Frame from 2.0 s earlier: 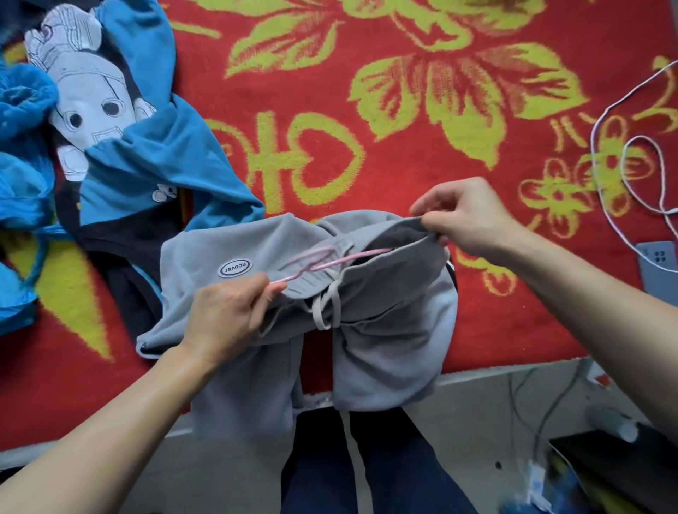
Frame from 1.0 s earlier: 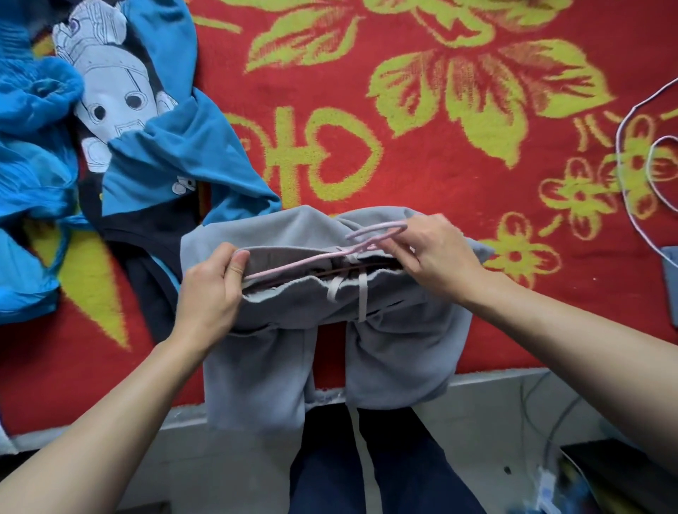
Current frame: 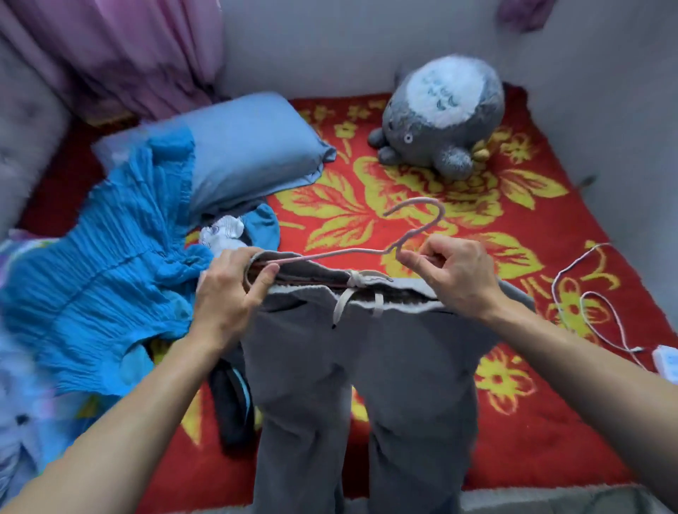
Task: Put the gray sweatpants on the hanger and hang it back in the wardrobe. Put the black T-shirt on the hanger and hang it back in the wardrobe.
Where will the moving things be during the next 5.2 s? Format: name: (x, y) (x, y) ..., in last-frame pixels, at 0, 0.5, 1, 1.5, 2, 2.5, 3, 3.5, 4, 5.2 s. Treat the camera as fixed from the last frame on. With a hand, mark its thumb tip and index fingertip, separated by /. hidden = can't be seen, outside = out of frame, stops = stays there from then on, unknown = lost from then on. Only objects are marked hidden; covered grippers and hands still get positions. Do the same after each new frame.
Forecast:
gray sweatpants: (366, 366) (406, 481) hidden hidden hidden hidden hidden hidden hidden hidden
pale pink hanger: (390, 250) (369, 333) hidden hidden hidden hidden hidden hidden hidden hidden
left hand: (273, 264)/(268, 258) (96, 406)/(118, 416) unknown
right hand: (398, 252)/(431, 271) (378, 321)/(431, 336) unknown

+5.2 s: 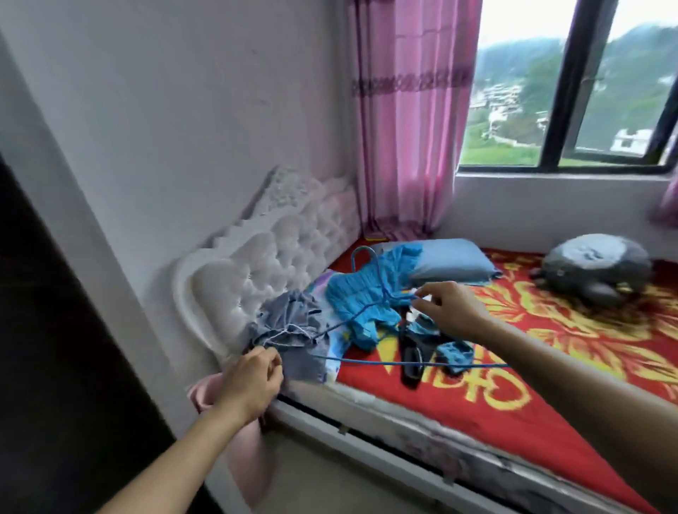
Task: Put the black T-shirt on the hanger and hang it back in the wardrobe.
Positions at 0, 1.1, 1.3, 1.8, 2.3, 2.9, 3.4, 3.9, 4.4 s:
blue hanger: (394, 313) (567, 364) (569, 381) (554, 413) stops
black T-shirt with blue sleeves: (432, 350) (432, 350) (432, 350) (432, 350) (419, 339) (435, 324) (462, 351) (478, 315) (470, 337)
left hand: (280, 363)/(280, 369) (449, 339)/(448, 340) (443, 341)/(441, 344) (421, 341)/(418, 343) (400, 341)/(404, 341) (431, 322)/(437, 315) (439, 307)/(441, 307) (445, 222)/(448, 224) (422, 229)/(423, 232)
right hand: (411, 301)/(412, 302) (577, 346)/(574, 350) (564, 357)/(562, 361) (504, 379)/(502, 381) (409, 375)/(414, 382) (451, 321)/(454, 327) (516, 333)/(530, 344) (550, 230)/(553, 235) (538, 245)/(534, 242)

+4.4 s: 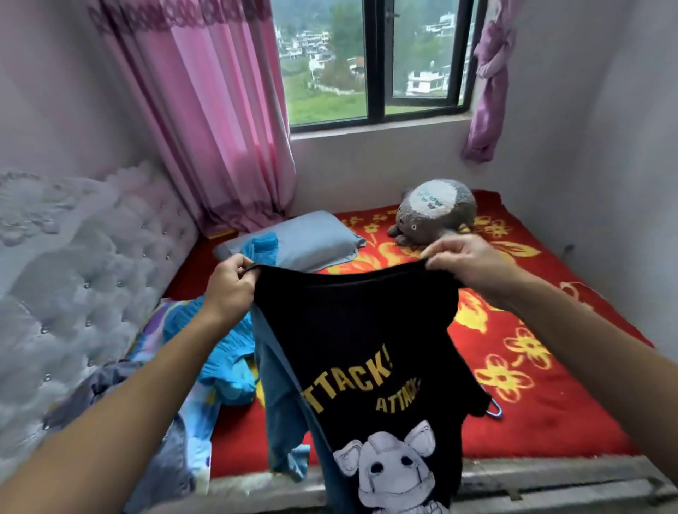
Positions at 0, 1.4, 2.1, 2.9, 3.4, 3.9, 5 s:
blue hanger: (495, 409) (431, 347) (396, 353) (391, 352) (383, 355) (352, 352) (344, 366)
black T-shirt with blue sleeves: (366, 376) (359, 387) (358, 399) (354, 402) (354, 400) (350, 392) (352, 393)
left hand: (256, 269)/(256, 277) (326, 362)/(330, 364) (322, 346)/(325, 349) (316, 349)/(316, 352) (326, 349)/(328, 351) (335, 342)/(333, 350) (345, 356)/(333, 370)
right hand: (428, 266)/(422, 265) (422, 357)/(422, 353) (390, 341)/(403, 350) (385, 337)/(398, 349) (376, 342)/(385, 351) (377, 351)/(381, 360) (420, 370)/(413, 366)

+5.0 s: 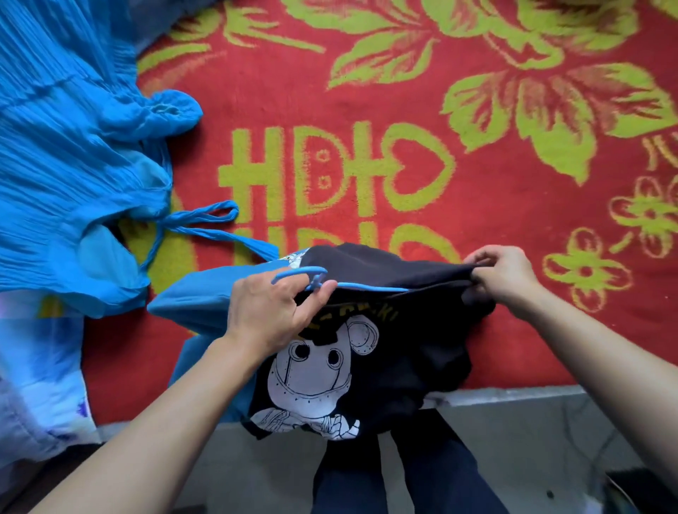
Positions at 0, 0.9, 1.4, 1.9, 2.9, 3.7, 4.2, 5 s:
blue hanger: (323, 283) (402, 238) outside hidden hidden hidden hidden hidden
black T-shirt with blue sleeves: (339, 337) (340, 339) (349, 276) hidden hidden hidden hidden hidden
left hand: (329, 281)/(300, 299) (277, 277)/(282, 272) unknown
right hand: (475, 282)/(463, 271) (447, 247)/(460, 260) unknown

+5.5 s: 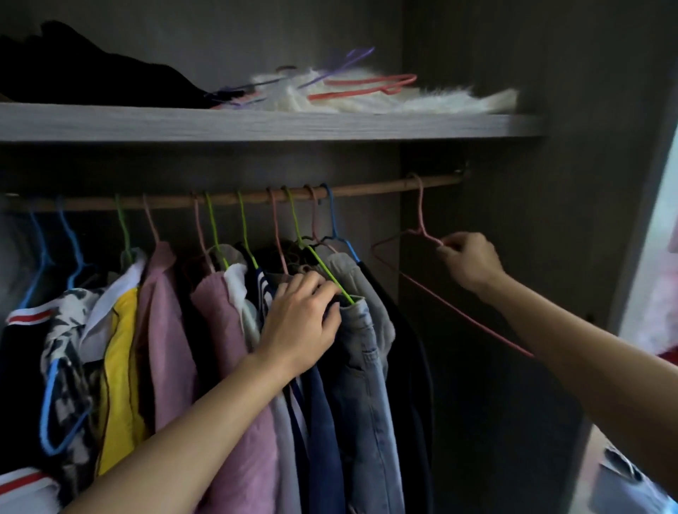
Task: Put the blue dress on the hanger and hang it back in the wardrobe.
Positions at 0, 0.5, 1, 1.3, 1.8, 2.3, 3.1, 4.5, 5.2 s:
coral pink hanger: (426, 242) outside outside outside outside outside outside stops
left hand: (336, 303)/(335, 296) (568, 434)/(564, 424) outside outside outside outside outside outside outside
right hand: (441, 246)/(440, 239) outside outside outside outside outside outside outside outside

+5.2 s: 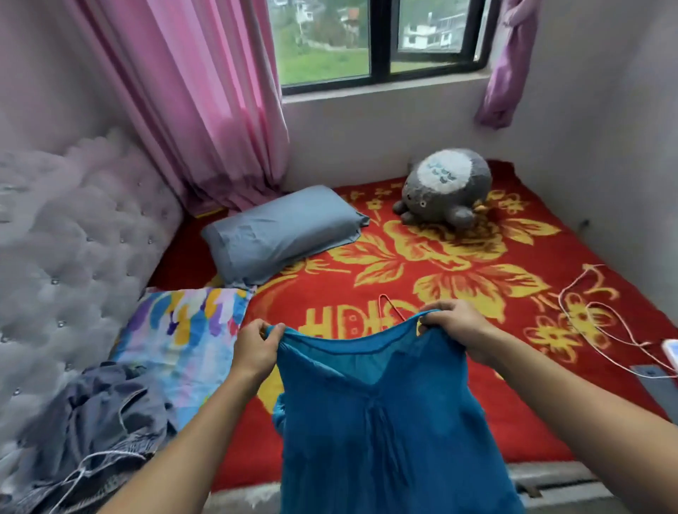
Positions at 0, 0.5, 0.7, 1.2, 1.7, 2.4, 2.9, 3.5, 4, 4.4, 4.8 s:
coral pink hanger: (390, 307) (390, 307) (390, 307) (381, 317) (381, 285) (371, 296) (356, 299) (342, 314) (329, 318) (330, 319) (328, 325)
blue dress: (387, 424) (384, 409) (380, 400) (374, 400) (375, 407) (375, 414) (373, 410) (370, 409) (367, 403) stops
left hand: (282, 323)/(272, 340) (325, 358)/(321, 359) (328, 372)/(319, 359) (322, 371)/(323, 368) (322, 332)/(323, 334) (309, 334)/(308, 337) (332, 330)/(329, 333) (338, 343)/(327, 358) (323, 349)/(315, 363) (319, 346)/(312, 361) (321, 356)/(312, 368)
right hand: (424, 325)/(417, 321) (401, 356)/(408, 371) (401, 345)/(403, 351) (387, 338)/(389, 340) (407, 298)/(412, 309) (399, 320)/(402, 328) (369, 332)/(373, 335) (382, 351)/(393, 353) (401, 359)/(397, 357) (411, 364)/(411, 362) (408, 355)/(406, 352)

